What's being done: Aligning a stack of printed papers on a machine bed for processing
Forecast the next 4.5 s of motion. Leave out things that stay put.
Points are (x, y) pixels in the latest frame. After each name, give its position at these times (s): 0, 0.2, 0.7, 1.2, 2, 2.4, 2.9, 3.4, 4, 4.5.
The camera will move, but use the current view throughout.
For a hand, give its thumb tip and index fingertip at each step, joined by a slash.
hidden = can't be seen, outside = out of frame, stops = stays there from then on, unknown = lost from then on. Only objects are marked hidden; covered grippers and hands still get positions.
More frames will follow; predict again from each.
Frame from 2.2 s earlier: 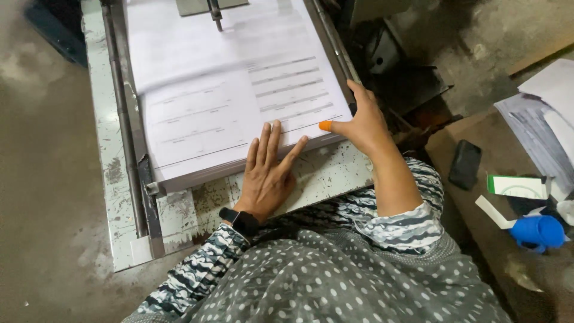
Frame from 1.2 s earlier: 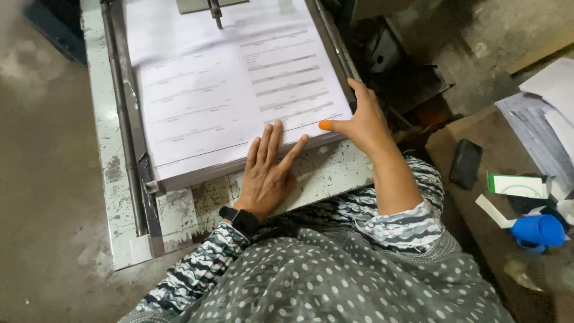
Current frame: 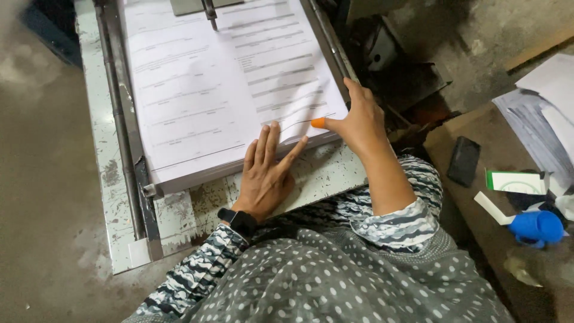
stack of printed paper sheets: (231, 85) (229, 84) (230, 85) (229, 84) (229, 84) (229, 85) (229, 84) (228, 85) (225, 82) (209, 66)
left hand: (284, 174)/(305, 139) (284, 173)/(304, 138) (285, 173)/(304, 138) (285, 173)/(304, 137) (286, 174)/(303, 138) (284, 172)/(303, 138) (285, 175)/(303, 138) (283, 173)/(302, 137) (279, 170)/(300, 140) (251, 154)/(246, 150)
right hand: (318, 123)/(346, 81) (320, 124)/(346, 80) (320, 124)/(346, 80) (320, 125)/(346, 80) (317, 124)/(346, 81) (316, 124)/(346, 80) (315, 125)/(346, 80) (320, 125)/(345, 80) (319, 124)/(341, 81) (273, 137)/(290, 132)

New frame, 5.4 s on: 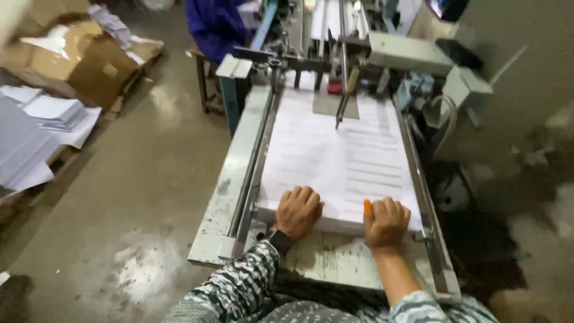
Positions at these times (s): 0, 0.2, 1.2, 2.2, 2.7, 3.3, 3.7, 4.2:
stack of printed paper sheets: (335, 148) (334, 145) (342, 146) (332, 143) (328, 139) stops
left hand: (322, 193)/(314, 196) (330, 200)/(330, 185) (355, 190)/(363, 182) (343, 222)/(356, 206) stops

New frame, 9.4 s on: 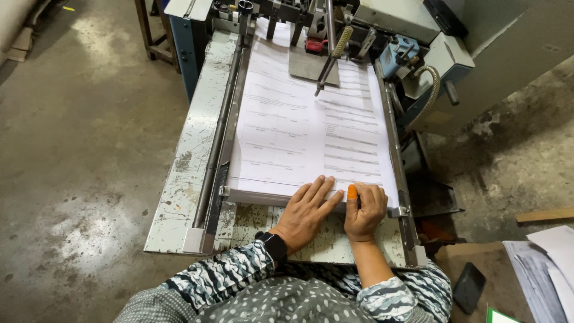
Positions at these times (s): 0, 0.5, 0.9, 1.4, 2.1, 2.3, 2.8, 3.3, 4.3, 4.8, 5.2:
stack of printed paper sheets: (313, 122) (313, 122) (313, 122) (313, 122) (312, 123) (312, 123) (312, 125) (308, 121) (299, 108) (303, 108) (309, 103)
left hand: (323, 211)/(342, 192) (323, 210)/(342, 191) (324, 210)/(342, 192) (324, 211)/(342, 191) (322, 210)/(342, 192) (322, 211)/(342, 192) (318, 212)/(343, 194) (313, 214)/(339, 191) (321, 179)/(325, 164) (320, 183)/(327, 164) (317, 202)/(337, 178)
right hand: (350, 186)/(351, 192) (351, 186)/(351, 192) (350, 186)/(351, 191) (351, 186)/(351, 191) (350, 187)/(351, 190) (348, 193)/(350, 192) (363, 244)/(366, 217) (437, 205)/(446, 165) unknown

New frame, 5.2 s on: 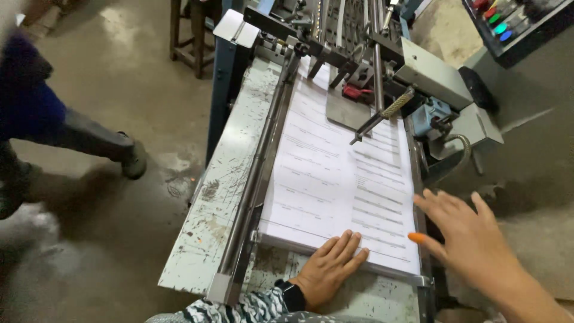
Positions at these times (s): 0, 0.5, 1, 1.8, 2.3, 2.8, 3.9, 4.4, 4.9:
stack of printed paper sheets: (343, 166) (351, 184) (351, 188) (349, 187) (351, 184) (350, 187) (358, 185) stops
left hand: (342, 270)/(366, 249) (347, 278)/(373, 262) (353, 281)/(374, 265) (350, 281)/(372, 264) (353, 286)/(376, 267) (352, 283)/(375, 266) (346, 277)/(375, 263) (344, 278)/(376, 264) (351, 282)/(376, 263)
right hand: (413, 236)/(416, 198) outside/(529, 265) (572, 101)/(573, 111) (422, 247)/(446, 232) (411, 251)/(432, 239) (410, 252)/(432, 240) unknown

